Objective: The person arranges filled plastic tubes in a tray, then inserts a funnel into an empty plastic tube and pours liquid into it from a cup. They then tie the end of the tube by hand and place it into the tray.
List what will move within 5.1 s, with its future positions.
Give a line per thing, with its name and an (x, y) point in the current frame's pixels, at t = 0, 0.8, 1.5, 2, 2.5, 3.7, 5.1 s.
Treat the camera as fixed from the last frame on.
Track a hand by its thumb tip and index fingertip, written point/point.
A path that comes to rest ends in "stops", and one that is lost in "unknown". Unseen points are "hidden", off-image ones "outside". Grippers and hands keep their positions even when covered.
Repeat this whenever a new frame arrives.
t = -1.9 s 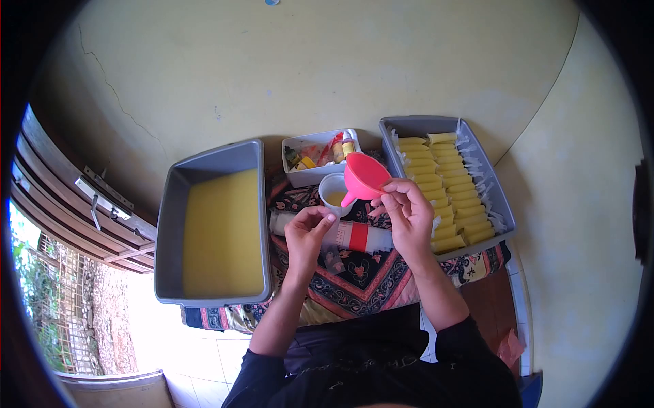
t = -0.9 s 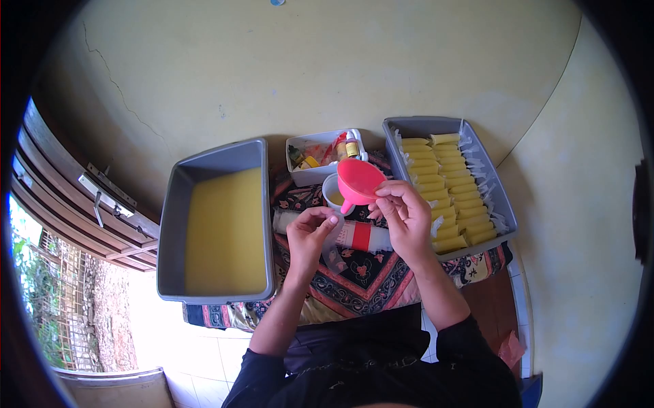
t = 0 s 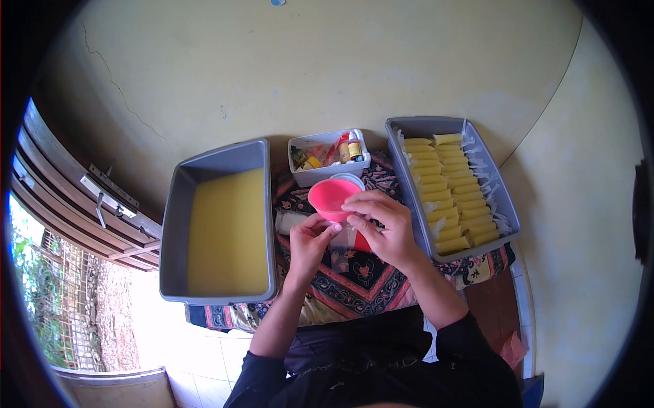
pink plastic funnel: (334, 199) (321, 215) (342, 200) (347, 198) (343, 198) (334, 195) (340, 190)
translucent white plastic cup: (349, 182) (346, 190) (354, 150) (356, 140) (357, 129) (345, 133) hidden
left hand: (340, 223)/(338, 211) (328, 235)/(326, 226) (346, 223)/(344, 210) (350, 220)/(346, 206) (348, 223)/(344, 205) (340, 219)/(335, 202) (335, 218)/(332, 209)
right hand: (350, 215)/(347, 204) (360, 188)/(361, 200) (379, 160)/(389, 179) (383, 157)/(397, 177) (385, 162)/(401, 177) (367, 180)/(380, 182) (355, 206)/(362, 189)

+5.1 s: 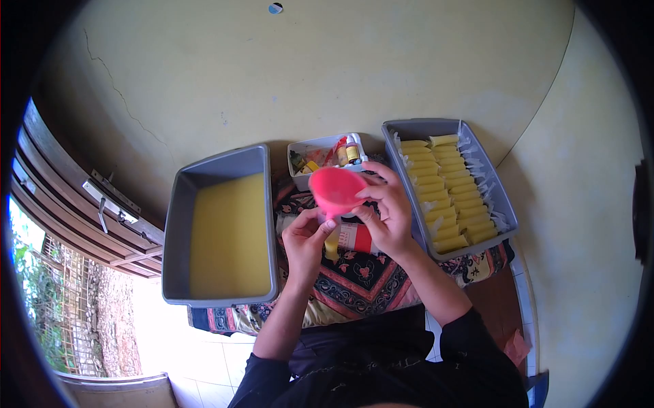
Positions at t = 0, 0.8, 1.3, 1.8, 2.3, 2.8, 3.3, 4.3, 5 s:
clear plastic ice-pop tube: (332, 244) (337, 239) (358, 235) (367, 236) stops
left hand: (334, 219)/(331, 210) (340, 214)/(337, 211) (344, 215)/(357, 210) (356, 225)/(365, 225) (355, 223)/(363, 225) (355, 223)/(363, 223) (361, 219)/(365, 215) (355, 213)/(365, 213) (354, 217)/(364, 221)
right hand: (353, 206)/(360, 190) (349, 221)/(350, 201) (362, 205)/(360, 201) (363, 200)/(367, 204) (358, 201)/(362, 202) (360, 199)/(362, 203) (364, 202)/(363, 203) (366, 186)/(368, 190) (361, 194)/(364, 198)

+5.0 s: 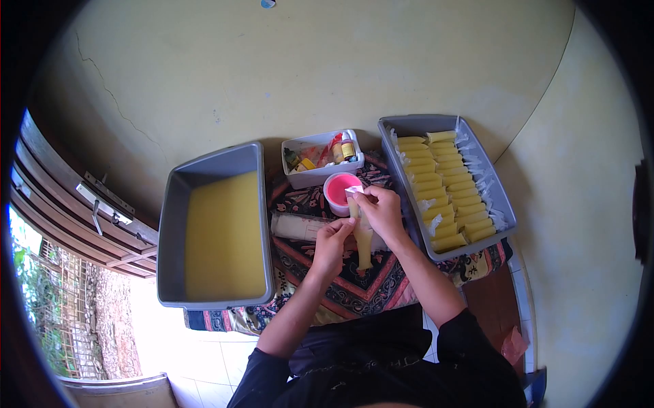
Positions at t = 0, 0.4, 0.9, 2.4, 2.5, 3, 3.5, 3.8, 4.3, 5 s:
clear plastic ice-pop tube: (363, 232) (363, 234) (364, 235) (374, 262) (374, 264) (375, 258) (350, 239) (349, 239) (356, 239) (344, 231)
left hand: (350, 216)/(360, 220) (351, 219)/(359, 223) (351, 220)/(360, 222) (362, 258)/(392, 249) (361, 259)/(388, 257) (374, 254)/(383, 262) (349, 218)/(358, 230) (349, 219)/(354, 233) (355, 209)/(366, 223) (353, 225)/(352, 228)
right hand: (357, 192)/(360, 196) (357, 194)/(361, 199) (358, 194)/(362, 200) (383, 229)/(383, 237) (381, 231)/(382, 241) (393, 205)/(394, 214) (367, 208)/(352, 198) (373, 201)/(371, 194) (366, 220)/(370, 215) (375, 199)/(383, 214)

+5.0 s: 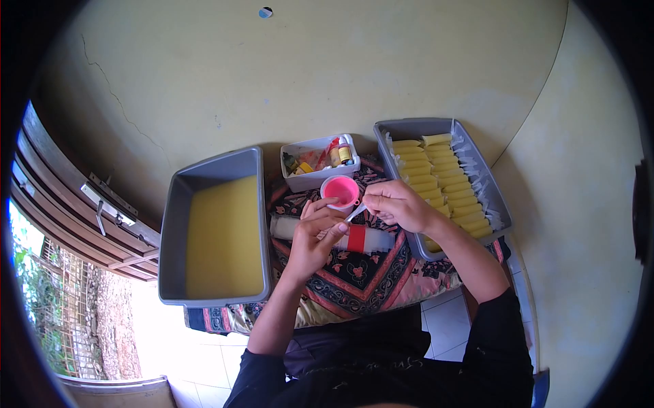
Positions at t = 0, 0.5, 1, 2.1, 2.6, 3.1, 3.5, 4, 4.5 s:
clear plastic ice-pop tube: (338, 228) (333, 233) (339, 237) (330, 248) (342, 248) (333, 248) (334, 243) (328, 238) (326, 239)
left hand: (347, 223)/(346, 226) (342, 230)/(340, 226) (350, 231)/(349, 224) (342, 241)/(339, 235) (342, 236)/(340, 237) (337, 230)/(336, 229) (342, 234)/(339, 229) (345, 226)/(340, 221) (339, 226)/(334, 222)
right hand: (367, 197)/(375, 212) (367, 204)/(372, 216) (352, 221)/(354, 217) (350, 236)/(351, 235) (344, 237)/(347, 234) (345, 229)/(345, 224) (345, 232)/(346, 226) (350, 221)/(346, 211) (351, 224)/(341, 218)

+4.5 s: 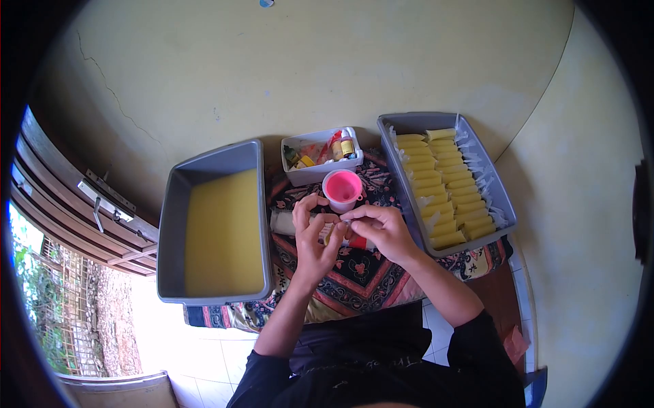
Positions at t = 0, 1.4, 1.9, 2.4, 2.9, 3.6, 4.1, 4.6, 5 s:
clear plastic ice-pop tube: (329, 237) (344, 252) (354, 257) (350, 262) (351, 256) (352, 247) (364, 253) (356, 253) (356, 255)
left hand: (342, 223)/(337, 219) (336, 235)/(340, 224) (346, 245)/(344, 241) (352, 246)/(349, 242) (356, 260)/(354, 252) (361, 246)/(348, 240) (355, 245)/(346, 236) stops
right hand: (355, 221)/(344, 215) (345, 229)/(348, 231) (359, 228)/(362, 237) (352, 248)/(362, 251) (357, 262)/(372, 256) (362, 236)/(371, 256) (367, 234)/(373, 252) (359, 238)/(359, 251) (361, 239)/(356, 251)

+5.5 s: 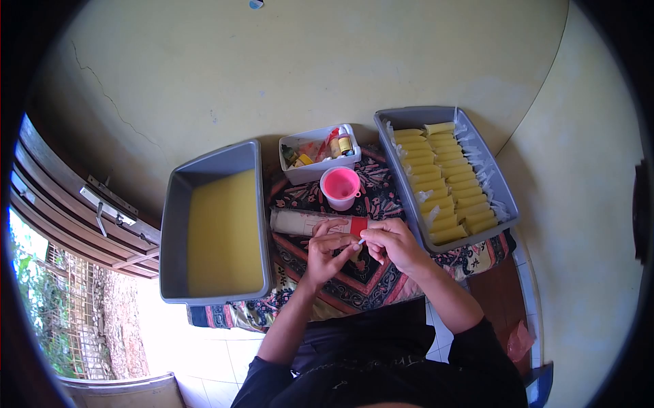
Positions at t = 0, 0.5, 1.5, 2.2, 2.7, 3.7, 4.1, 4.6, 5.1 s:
clear plastic ice-pop tube: (355, 254) (355, 249) hidden (356, 235) (355, 228) (458, 142) (449, 141) (451, 128) (448, 127)
left hand: (357, 247)/(358, 241) (355, 235)/(353, 229) (347, 235)/(351, 239) (353, 230)/(366, 232) (357, 222)/(360, 207) (440, 143)/(436, 144) (428, 127)/(418, 122) (443, 126)/(439, 125) (444, 128)/(441, 125)
right hand: (365, 228)/(372, 247) (363, 209)/(372, 232) (352, 215)/(363, 238) (357, 196)/(370, 219) (390, 175)/(390, 198) (458, 141)/(460, 144) (452, 146)/(446, 145) (460, 125)/(463, 115) (453, 120)/(459, 117)

